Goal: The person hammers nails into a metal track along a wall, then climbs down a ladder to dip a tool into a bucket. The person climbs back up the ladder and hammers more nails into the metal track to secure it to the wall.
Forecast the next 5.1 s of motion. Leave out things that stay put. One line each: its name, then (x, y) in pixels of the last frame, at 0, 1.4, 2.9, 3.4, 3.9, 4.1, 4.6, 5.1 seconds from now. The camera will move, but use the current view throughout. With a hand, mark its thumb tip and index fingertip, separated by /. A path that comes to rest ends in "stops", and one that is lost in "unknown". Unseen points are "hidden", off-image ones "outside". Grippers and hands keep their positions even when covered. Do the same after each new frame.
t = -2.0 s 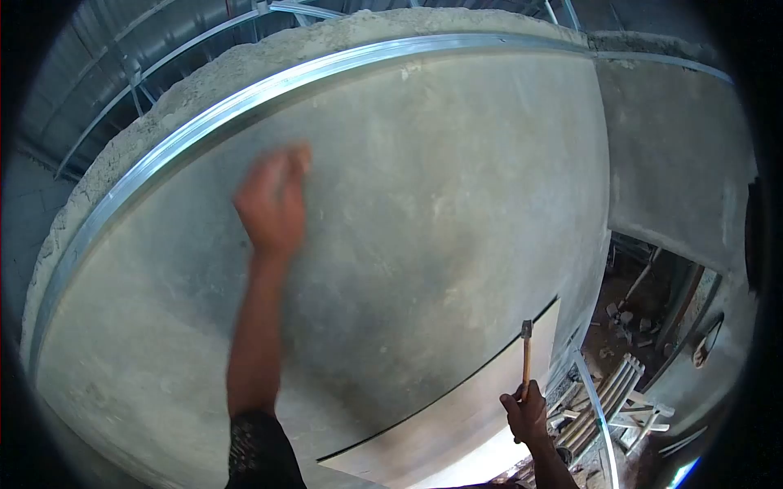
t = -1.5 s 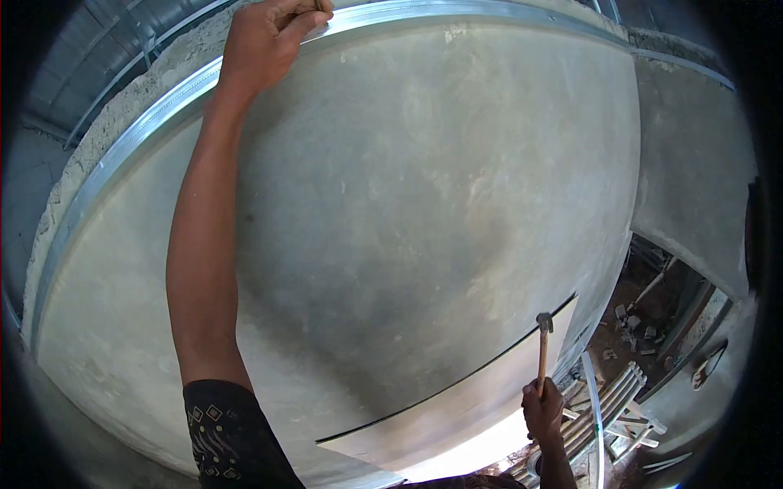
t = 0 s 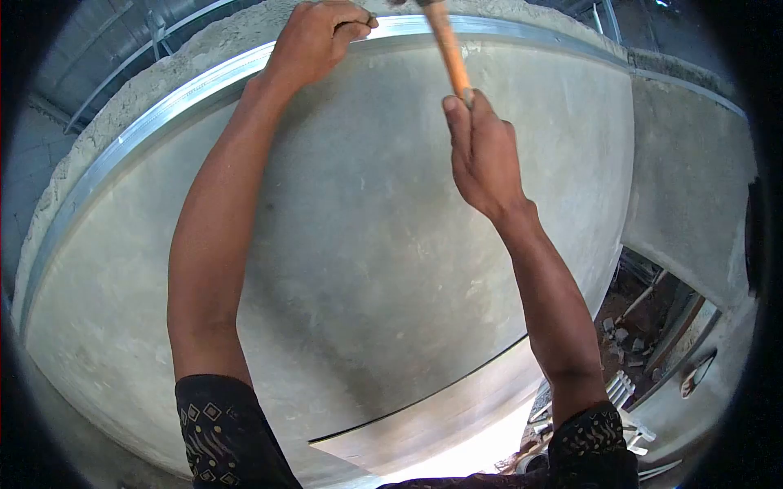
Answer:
claw hammer with wooden handle: (451, 56) (444, 62) (422, 56) (427, 52) (681, 79) (419, 53) (701, 96) (402, 65)
small steel nail: (369, 20) hidden (347, 31) stops
left hand: (361, 25)/(362, 22) (361, 32)/(361, 28) (327, 55)/(311, 23) (321, 54)/outside (318, 53)/outside (324, 53)/outside (326, 56)/outside (328, 58)/outside
right hand: (446, 99)/(457, 116) (445, 94)/(459, 114) (424, 90)/(439, 108) (419, 96)/(430, 116) (608, 46)/(524, 72) (410, 87)/(424, 105) (604, 48)/(537, 63) (414, 93)/(425, 114)

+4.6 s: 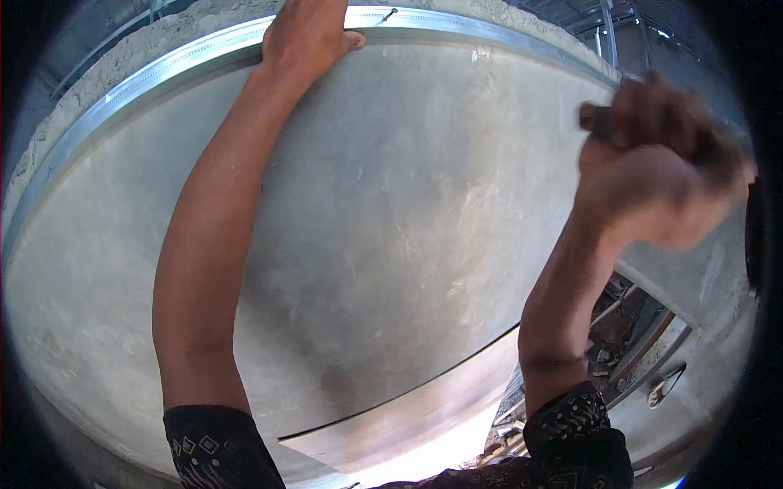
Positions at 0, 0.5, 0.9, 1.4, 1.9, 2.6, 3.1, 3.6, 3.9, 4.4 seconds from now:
claw hammer with wooden handle: (722, 153) (437, 61) (440, 60) (715, 144) (627, 90) (482, 75) (460, 61) (636, 93) (548, 57) (565, 53)
left hand: (352, 38)/outside (356, 40)/outside (352, 37)/outside (354, 37)/outside (355, 40)/outside (337, 28)/outside (333, 29)/outside (351, 44)/outside (350, 43)/outside (347, 37)/outside
right hand: (658, 98)/(593, 92) (447, 91)/(449, 114) (470, 103)/(472, 113) (645, 102)/(575, 107) (529, 76)/(508, 93) (466, 112)/(472, 123) (464, 120)/(455, 148) (554, 89)/(523, 100) (501, 90)/(496, 109) (493, 78)/(485, 96)

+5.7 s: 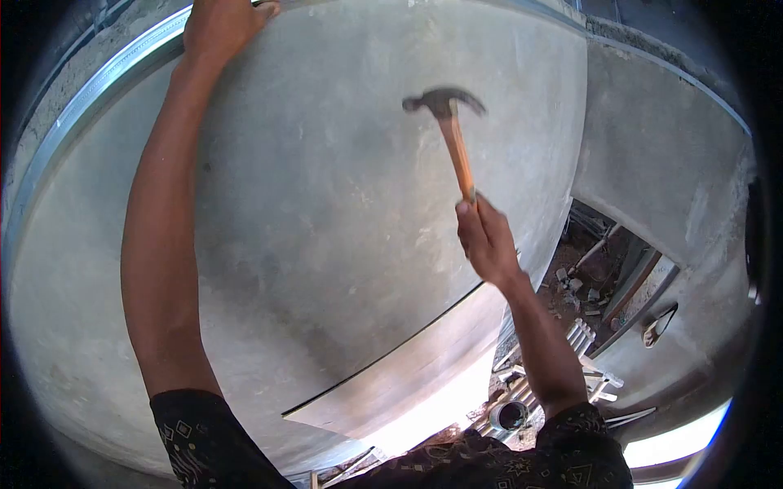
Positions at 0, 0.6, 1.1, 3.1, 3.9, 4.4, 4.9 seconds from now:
claw hammer with wooden handle: (459, 159) (465, 341) (374, 453) (425, 427) (417, 402) (516, 386) (558, 348)
left hand: (271, 6)/outside (482, 345)/(473, 329) (379, 457)/(377, 453) (436, 421)/(435, 418) (438, 417)/(441, 390) (432, 295)/(433, 289) (432, 250)/(427, 236)
right hand: (462, 197)/(465, 216) (442, 377)/(450, 370) (455, 443)/(456, 438) (424, 443)/(423, 438) (404, 429)/(414, 427) (489, 408)/(496, 417) (542, 365)/(545, 373)

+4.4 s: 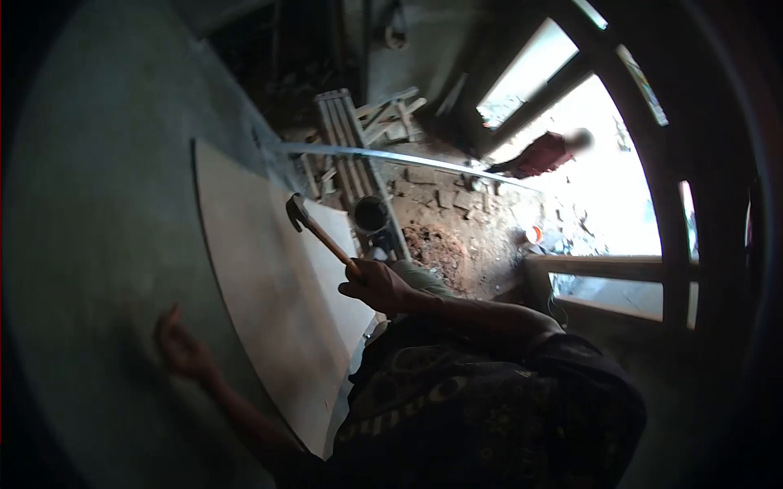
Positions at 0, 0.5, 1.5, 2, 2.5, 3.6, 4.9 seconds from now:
claw hammer with wooden handle: (328, 241) (316, 156) (383, 100) (401, 95) (344, 63) (308, 55) (235, 31)
left hand: (173, 319)/(167, 313) (125, 295)/(110, 296) (93, 237)/(84, 243) (82, 220)/(70, 226) (66, 150)/(64, 149) unknown
right hand: (341, 287)/(358, 280) (323, 187)/(336, 186) (387, 120)/(398, 118) (402, 109)/(408, 108) (350, 78)/(355, 78) (310, 65)/(316, 65) (246, 37)/(251, 36)

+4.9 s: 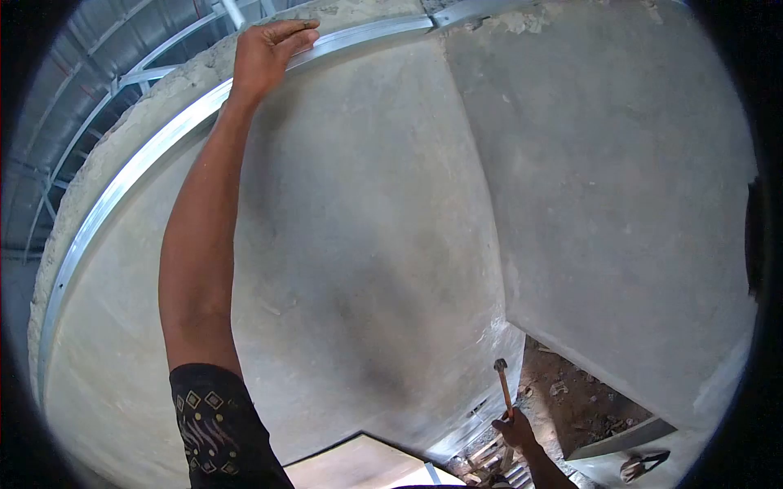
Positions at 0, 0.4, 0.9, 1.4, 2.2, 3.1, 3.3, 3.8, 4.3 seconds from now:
claw hammer with wooden handle: (505, 392) (493, 377) (496, 331) (494, 263) (457, 73) (450, 54) (484, 45) (448, 52) (451, 56)
small steel nail: (313, 29) (377, 14) (372, 17) (368, 19) (377, 19) (379, 23) (379, 24) (380, 26) hidden
left hand: (319, 32)/(317, 22) (379, 14)/(373, 5) (370, 24)/(368, 18) (366, 22)/(365, 14) (373, 22)/(369, 15) (377, 25)/(374, 22) (376, 29)/(371, 25) (378, 29)/(375, 26) (373, 34)/(370, 30)
right hand: (492, 422)/(504, 419) (482, 410)/(495, 403) (488, 367)/(494, 359) (498, 305)/(493, 303) (454, 117)/(455, 119) (439, 89)/(449, 96) (457, 77)/(463, 84) (435, 88)/(444, 94) (436, 87)/(440, 93)

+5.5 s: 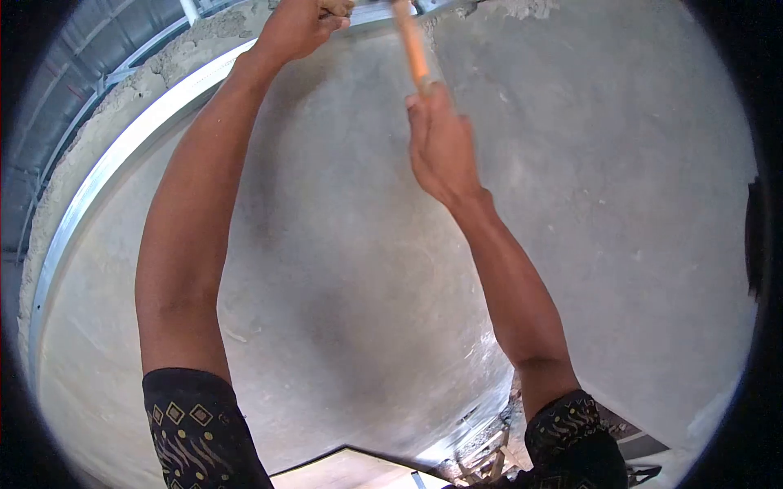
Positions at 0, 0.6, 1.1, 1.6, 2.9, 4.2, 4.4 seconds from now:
claw hammer with wooden handle: (414, 51) (439, 95) (449, 71) (423, 51) (569, 62) (431, 38) (647, 122)
left hand: (339, 22)/(343, 16) (343, 21)/outside (286, 48)/(277, 22) (286, 47)/(279, 21) (284, 55)/(274, 38) stops
right hand: (408, 98)/(423, 104) (434, 145)/(445, 153) (442, 121)/(445, 138) (413, 94)/(421, 110) (475, 61)/(453, 93) (418, 74)/(419, 99) (517, 65)/(482, 80)

